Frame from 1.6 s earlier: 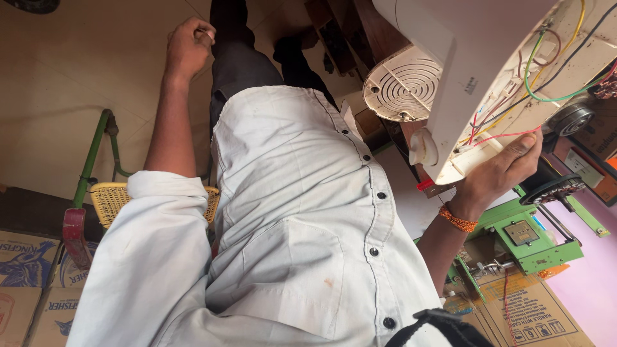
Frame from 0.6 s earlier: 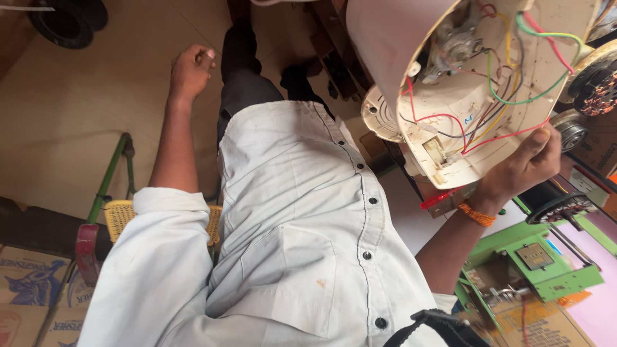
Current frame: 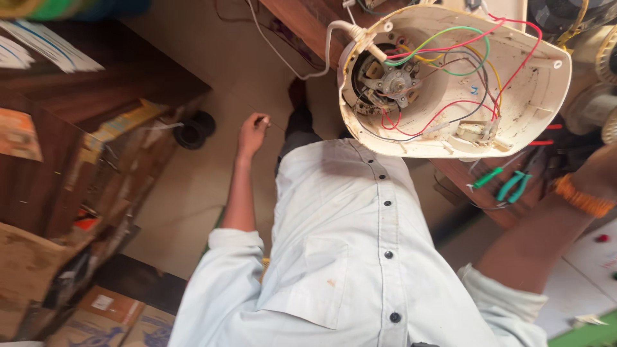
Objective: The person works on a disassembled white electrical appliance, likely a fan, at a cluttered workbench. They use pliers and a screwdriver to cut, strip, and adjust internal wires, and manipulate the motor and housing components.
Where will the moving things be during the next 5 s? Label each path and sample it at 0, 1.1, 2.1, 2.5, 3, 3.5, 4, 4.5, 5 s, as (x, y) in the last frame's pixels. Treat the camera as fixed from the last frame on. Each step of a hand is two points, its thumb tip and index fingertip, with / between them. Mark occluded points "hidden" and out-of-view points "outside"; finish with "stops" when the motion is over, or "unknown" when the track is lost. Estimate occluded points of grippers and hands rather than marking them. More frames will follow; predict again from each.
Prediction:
white appliance housing with motor and wires: (451, 85) (409, 74) (455, 102) stops
left hand: (271, 113)/(272, 112) (282, 119)/(256, 63) (376, 184)/(395, 163) (370, 186)/(371, 179) (391, 132)/(397, 130) (387, 166)/(409, 137) (382, 149)/(412, 132) (365, 130)/(373, 126) (377, 142)/(385, 137)
right hand: (616, 92)/(600, 99) (444, 148)/(446, 108) (524, 26)/(514, 27) (485, 154)/(481, 148) (479, 168)/(477, 161) (495, 164)/(493, 154) (493, 169)/(490, 159) (459, 160)/(455, 154) (493, 173)/(489, 165)

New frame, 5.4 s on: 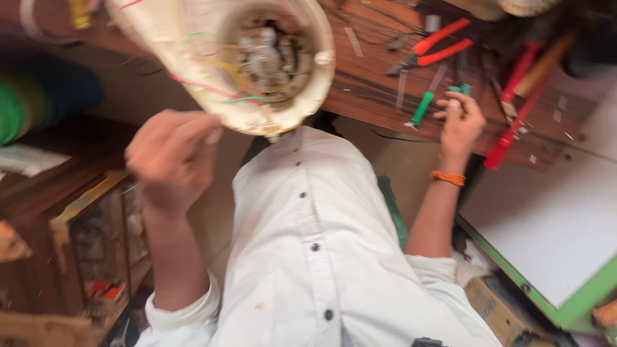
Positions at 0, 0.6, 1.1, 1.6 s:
white appliance housing with motor and wires: (243, 53) (243, 53) (243, 53) (259, 64)
green-handled screwdriver: (428, 96) (429, 95) (439, 61) (297, 87)
left hand: (212, 123)/(213, 120) (209, 124)/(206, 119) (247, 113)/(240, 103) (268, 111)/(256, 92)
right hand: (454, 98)/(449, 92) (423, 102)/(439, 90) (480, 57)/(464, 41) (356, 89)/(339, 60)

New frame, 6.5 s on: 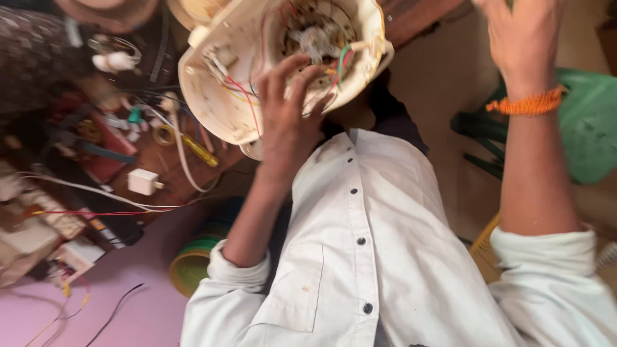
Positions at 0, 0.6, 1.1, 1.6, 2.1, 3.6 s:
white appliance housing with motor and wires: (281, 60) (279, 63) (292, 66) (290, 71) (296, 59) (288, 71)
green-handled screwdriver: hidden (513, 44) outside (594, 6) outside outside
left hand: (333, 96)/(321, 70) (324, 48)/(347, 36) (351, 41)/(345, 38) (346, 48)/(342, 41) (350, 27)/(357, 17) (326, 23)/(334, 13)
right hand: (480, 6)/(484, 10) (510, 45)/(517, 40) outside (598, 2)/(596, 6) outside outside

